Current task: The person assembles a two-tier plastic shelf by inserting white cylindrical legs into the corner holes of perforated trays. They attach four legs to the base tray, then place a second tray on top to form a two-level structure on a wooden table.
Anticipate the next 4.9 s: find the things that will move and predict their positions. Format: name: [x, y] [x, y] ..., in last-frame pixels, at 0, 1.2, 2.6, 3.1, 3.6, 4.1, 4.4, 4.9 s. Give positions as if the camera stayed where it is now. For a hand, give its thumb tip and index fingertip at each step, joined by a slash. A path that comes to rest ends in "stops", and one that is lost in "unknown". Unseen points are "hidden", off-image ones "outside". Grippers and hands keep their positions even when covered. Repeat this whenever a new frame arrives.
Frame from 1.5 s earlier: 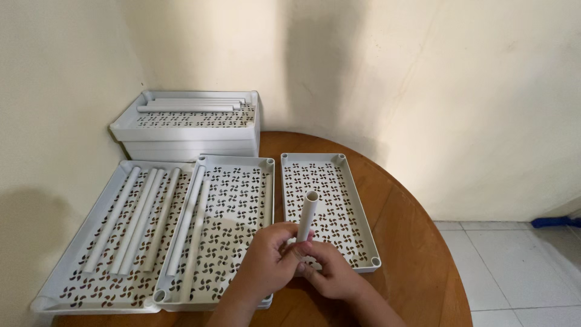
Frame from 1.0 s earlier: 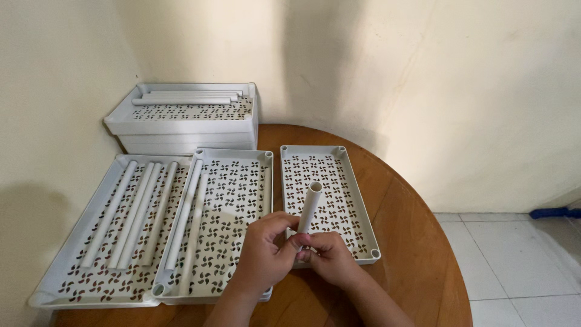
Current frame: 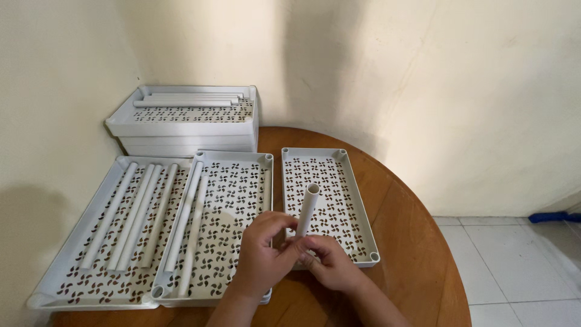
white perforated tray: [323, 201] [324, 201] [328, 204] [327, 200] [320, 198] [335, 202] [351, 230] [344, 215]
white plastic tube leg: [305, 216] [307, 218] [308, 220] [305, 216] [281, 198] [281, 178] [286, 176] [280, 142]
left hand: [312, 238]/[301, 226] [307, 237]/[304, 230] [308, 240]/[305, 230] [309, 240]/[302, 229] [288, 217]/[271, 213] [282, 221]/[274, 195] [288, 228]/[283, 206] [255, 231]/[241, 219]
right hand: [299, 255]/[291, 249] [300, 255]/[293, 247] [291, 257]/[292, 248] [296, 253]/[291, 244] [328, 258]/[321, 241] [326, 265]/[324, 264] [324, 300]/[301, 265] [292, 263]/[290, 249]

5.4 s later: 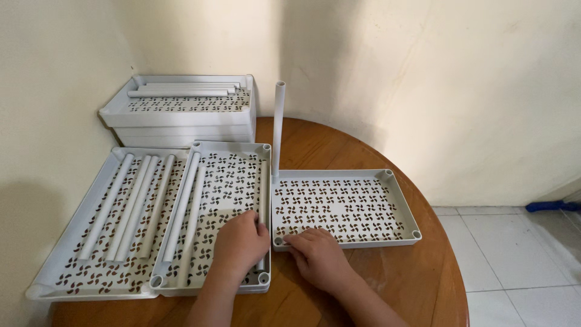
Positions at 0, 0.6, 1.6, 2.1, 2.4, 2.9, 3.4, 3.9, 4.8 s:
white plastic tube leg: [263, 209] [265, 188] [289, 184] [284, 198] [283, 200] [292, 205] [294, 209] [284, 207] [284, 204]
left hand: [262, 224]/[257, 224] [269, 210]/[267, 198] [290, 217]/[291, 198] [289, 226]/[288, 219] [289, 226]/[288, 220] [291, 229]/[292, 224] [295, 226]/[292, 211] [290, 223]/[293, 213] [291, 216]/[290, 206]
right hand: [293, 250]/[287, 240] [298, 244]/[293, 232] [292, 236]/[288, 215] [287, 241]/[285, 229] [287, 241]/[281, 228] [291, 240]/[282, 233] [288, 239]/[282, 237] [287, 244]/[278, 239] [286, 239]/[276, 230]

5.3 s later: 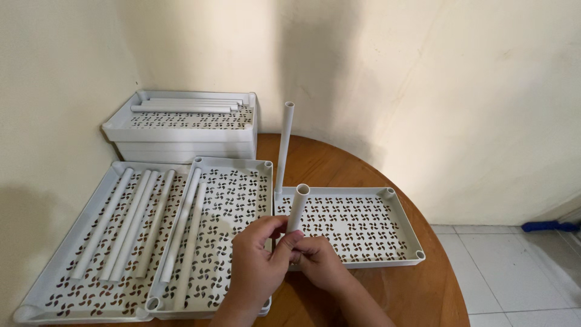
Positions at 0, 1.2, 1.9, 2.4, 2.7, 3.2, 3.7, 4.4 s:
left hand: [300, 232]/[292, 222] [296, 232]/[309, 227] [290, 230]/[299, 244] [296, 215]/[303, 214] [299, 218]/[304, 220] [298, 206]/[304, 226] [296, 234]/[290, 226] [330, 304]/[320, 270]
right hand: [287, 255]/[283, 256] [287, 259]/[284, 259] [288, 260]/[284, 258] [286, 258]/[285, 258] [285, 258]/[284, 257] [283, 261]/[284, 257] [286, 256]/[280, 256] [307, 250]/[295, 228]

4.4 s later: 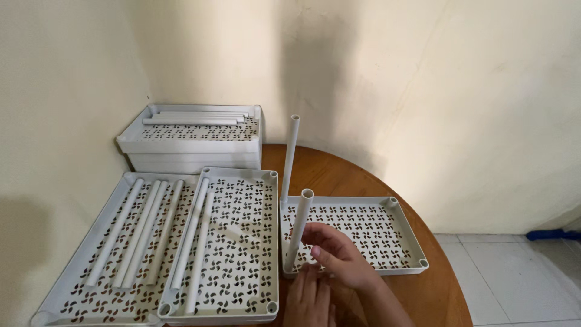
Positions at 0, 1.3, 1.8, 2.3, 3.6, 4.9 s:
left hand: [333, 305]/[325, 271] [342, 302]/[336, 268] [335, 283]/[327, 257] [318, 269]/[324, 259] [339, 286]/[334, 273] [329, 280]/[340, 269]
right hand: [313, 250]/[302, 229] [288, 220]/[293, 237] [311, 226]/[298, 238] [304, 228]/[292, 233] [308, 225]/[292, 232] [320, 219]/[291, 240]

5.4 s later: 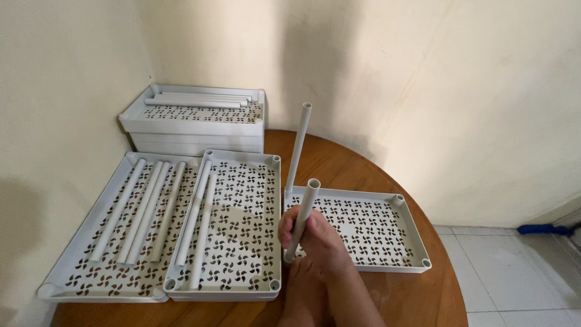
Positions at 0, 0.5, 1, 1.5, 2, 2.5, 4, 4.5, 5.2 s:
white plastic tube leg: [301, 219] [299, 222] [300, 213] [302, 220] [317, 215] [311, 228] [312, 227] [312, 227] [307, 227]
left hand: [333, 281]/[330, 273] [339, 283]/[331, 269] [291, 230]/[311, 240] [328, 268]/[324, 257] [314, 266]/[301, 239] [319, 253]/[304, 224] [334, 221]/[327, 237] [331, 217]/[316, 246] [328, 228]/[316, 244]
right hand: [313, 215]/[291, 228] [311, 222]/[295, 235] [299, 218]/[286, 223] [310, 218]/[295, 229] [309, 235]/[299, 232] [298, 266]/[297, 255] [294, 257]/[301, 247] [288, 269]/[298, 260] [290, 266]/[299, 262]

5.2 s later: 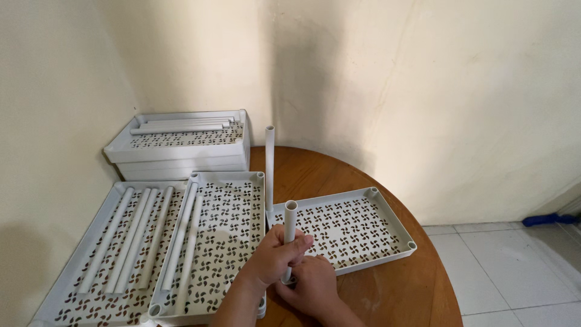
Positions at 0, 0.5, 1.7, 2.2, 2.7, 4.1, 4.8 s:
white plastic tube leg: [289, 240] [292, 240] [296, 247] [295, 241] [296, 261] [292, 244] [277, 211]
left hand: [309, 239]/[298, 256] [297, 244]/[303, 251] [309, 242]/[298, 275] [313, 242]/[307, 251] [318, 250]/[297, 279] [302, 238]/[303, 235] [295, 244]/[286, 235]
right hand: [278, 281]/[287, 277] [280, 282]/[287, 275] [281, 282]/[291, 275] [282, 273]/[289, 258] [282, 281]/[290, 272] [276, 289]/[282, 277] [308, 261]/[318, 254]

